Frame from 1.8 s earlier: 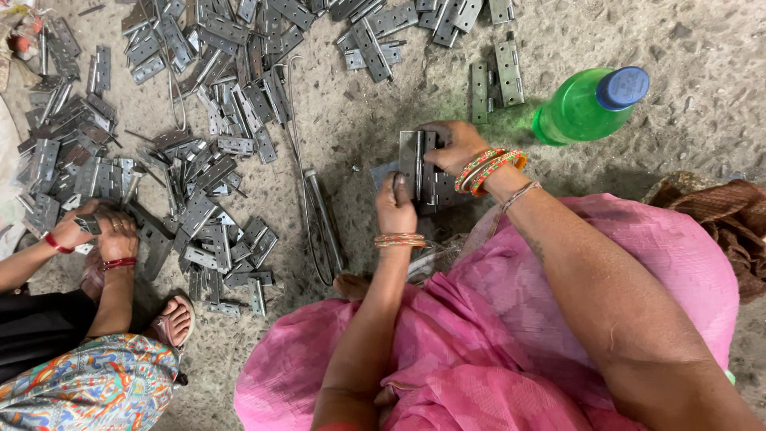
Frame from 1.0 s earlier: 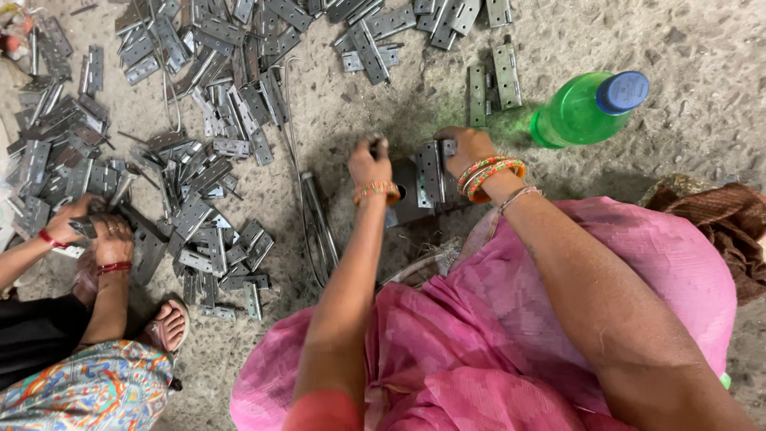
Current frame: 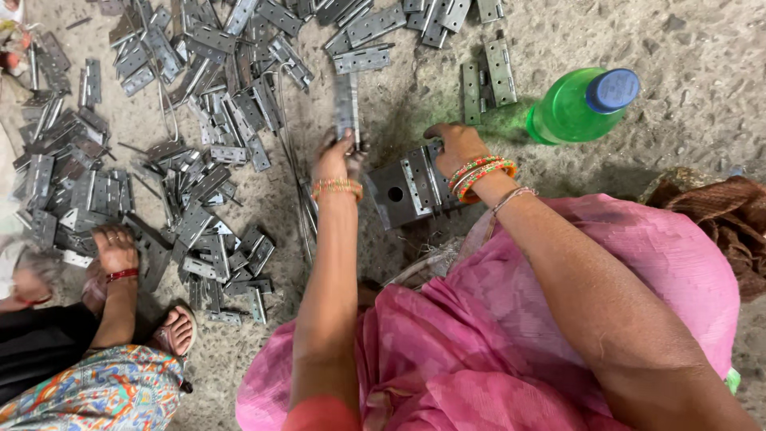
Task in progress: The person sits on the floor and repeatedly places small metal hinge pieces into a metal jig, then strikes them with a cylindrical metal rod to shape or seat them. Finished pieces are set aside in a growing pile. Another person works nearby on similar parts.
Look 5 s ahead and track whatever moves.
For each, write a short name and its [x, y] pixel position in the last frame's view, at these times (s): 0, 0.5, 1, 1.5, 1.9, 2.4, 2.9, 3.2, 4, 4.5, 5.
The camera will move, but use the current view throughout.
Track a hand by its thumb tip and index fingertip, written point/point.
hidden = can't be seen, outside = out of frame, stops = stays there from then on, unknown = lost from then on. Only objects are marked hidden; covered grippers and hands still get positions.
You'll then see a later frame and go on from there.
stack of steel hinges: [426, 180] [426, 180] [426, 180] [426, 180] [426, 180] [426, 180] [426, 180] [420, 182] [437, 185] [398, 190] [389, 216]
steel hinge with pin: [347, 110] [371, 179] [416, 155] [407, 169] [387, 178] [423, 170] [425, 158] hidden hidden hidden hidden
left hand: [348, 124]/[347, 118] [376, 198]/[365, 198] [420, 181]/[413, 177] [400, 182]/[399, 176] [392, 191]/[389, 190] [420, 201]/[408, 185] [430, 177]/[411, 163] [441, 162]/[419, 146] [452, 162]/[429, 137] [429, 151]/[393, 123] [417, 167]/[401, 142]
right hand: [443, 149]/[428, 133] [437, 145]/[426, 129] [407, 151]/[432, 135] [420, 164]/[413, 144] [433, 143]/[429, 117] [444, 152]/[440, 131] [454, 99]/[482, 108] [429, 124]/[486, 117] [440, 140]/[475, 121] [403, 134]/[412, 99] [404, 178]/[407, 140]

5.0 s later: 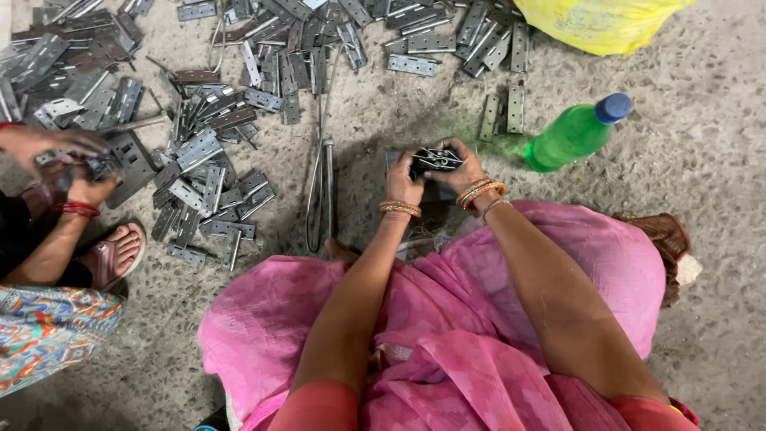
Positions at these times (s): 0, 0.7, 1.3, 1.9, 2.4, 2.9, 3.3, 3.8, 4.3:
cylindrical metal rod with bolt head: [329, 189] [329, 189] [335, 175] [420, 177] [396, 134] [407, 141] [420, 158] [403, 158] [406, 157]
left hand: [428, 167]/[424, 142] [335, 212]/[325, 208] [341, 173]/[344, 187] [404, 200]/[398, 193] [389, 175]/[384, 157] [392, 186]/[387, 170] [405, 192]/[402, 182] [390, 183]/[388, 176] [391, 188]/[389, 181]
right hand: [417, 171]/[429, 141] [412, 164]/[419, 142] [409, 166]/[417, 147] [406, 168]/[417, 150] [411, 169]/[421, 147] [413, 169]/[422, 150] [410, 168]/[419, 146] [412, 162]/[420, 136] [411, 165]/[417, 142]

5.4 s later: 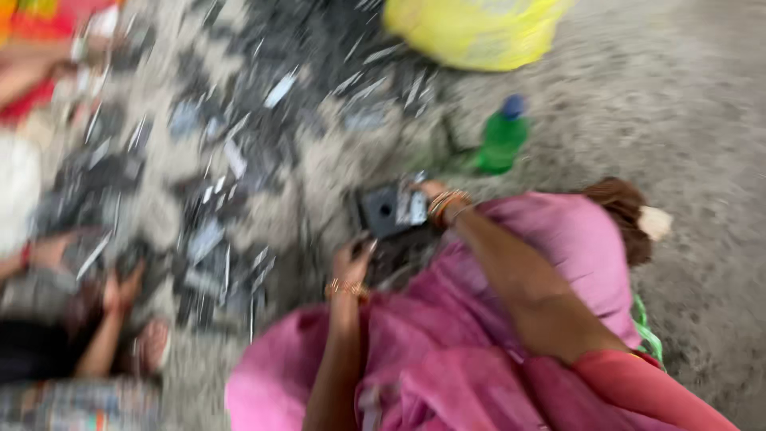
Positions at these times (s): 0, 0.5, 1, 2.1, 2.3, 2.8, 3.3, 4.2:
green plastic bottle with blue cap: [503, 139] [503, 139] [503, 139] [503, 139] [503, 139] [503, 139] [519, 136] [653, 122]
stack of steel hinges: [412, 201] [395, 233] [350, 280] hidden hidden hidden hidden hidden
left hand: [374, 241]/[368, 231] [425, 249]/[422, 239] [394, 289]/[382, 266] outside outside [333, 240]/[343, 240] [327, 253]/[333, 253] [338, 252]/[341, 250]
right hand: [398, 179]/[398, 183] [384, 243]/[373, 226] [354, 307]/[323, 288] [392, 179]/[378, 158] [447, 157]/[445, 134] [552, 131]/[592, 69] [509, 94]/[519, 81] [662, 80]/[677, 59]

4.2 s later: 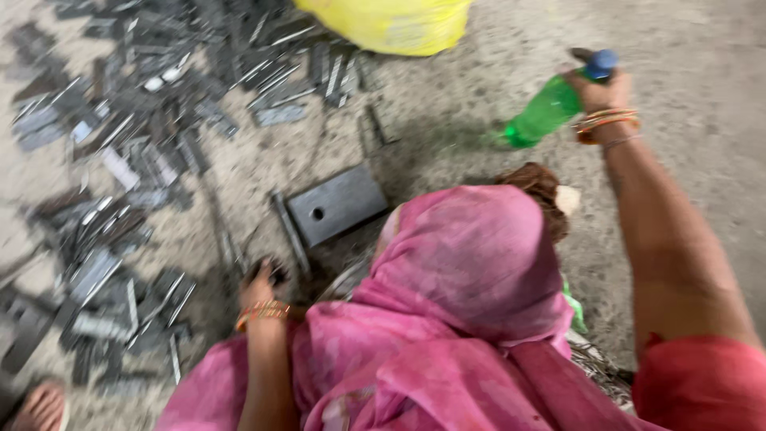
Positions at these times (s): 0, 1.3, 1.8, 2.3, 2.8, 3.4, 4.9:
green plastic bottle with blue cap: [553, 105] [539, 112] stops
steel hinge with pin: [385, 122] [387, 117] [343, 127] [324, 177] [325, 208] [331, 202] [375, 176]
left hand: [266, 260]/[269, 257] [304, 236]/[310, 232] [301, 227]/[306, 222] [319, 215]/[315, 204] [341, 233]/[320, 213] [343, 221]/[348, 213] [305, 257]/[285, 248]
right hand: [558, 66]/[569, 46] [382, 137]/[406, 112] [355, 143]/[349, 129] [346, 204]/[321, 165] [348, 223]/[322, 189] [340, 205]/[333, 184] [372, 177]/[379, 163]

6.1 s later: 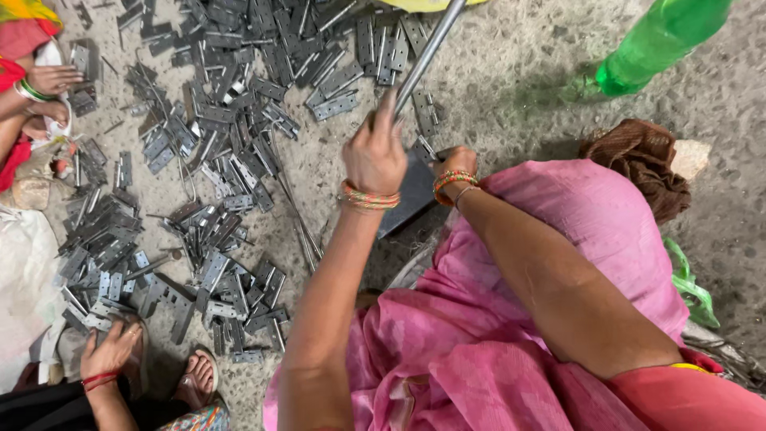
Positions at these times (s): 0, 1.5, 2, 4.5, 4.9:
cylindrical metal rod with bolt head: [425, 57] [337, 209] [337, 227] stops
steel hinge with pin: [429, 153] [415, 135] [377, 201] hidden hidden
left hand: [395, 123]/[390, 90] [343, 232]/[340, 225] [378, 205]/[366, 199] outside [231, 320]/[224, 317]
right hand: [429, 162]/[440, 154] [408, 139]/[413, 129] [392, 199]/[385, 190] [411, 96]/[403, 83] [446, 87]/[445, 79]

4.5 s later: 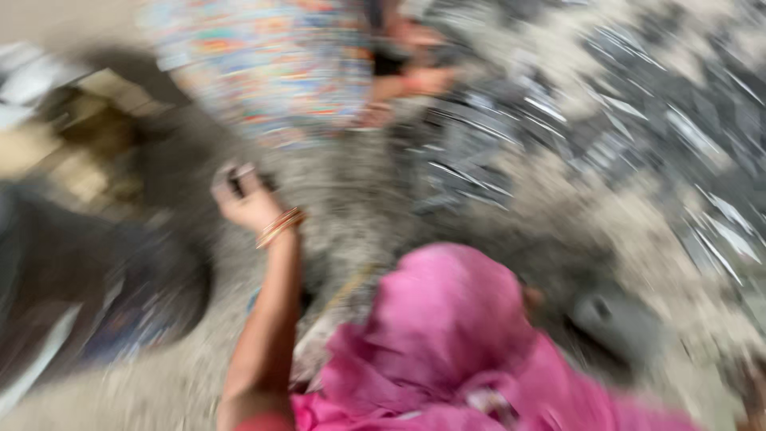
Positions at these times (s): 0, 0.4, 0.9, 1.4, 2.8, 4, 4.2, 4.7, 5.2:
folded steel hinge: [723, 364] [723, 364] [723, 364] [723, 364] [723, 364] [723, 364] [708, 359] stops
shiny steel hinge: outside outside outside outside [662, 344] [686, 376] [679, 386] [688, 392] [688, 392]
left hand: [244, 164]/[233, 162] [522, 204]/[525, 195] [664, 350]/[666, 338] [744, 323]/[763, 316] [609, 344]/[612, 335] [600, 349]/[608, 347] [601, 348]/[608, 347] [673, 319]/[680, 310] [716, 324]/[714, 296]
right hand: [753, 366]/[755, 351] [753, 396]/[754, 390] outside outside [631, 340]/[647, 329] [671, 373]/[676, 343] [677, 384]/[672, 352] [726, 397]/[738, 375] outside

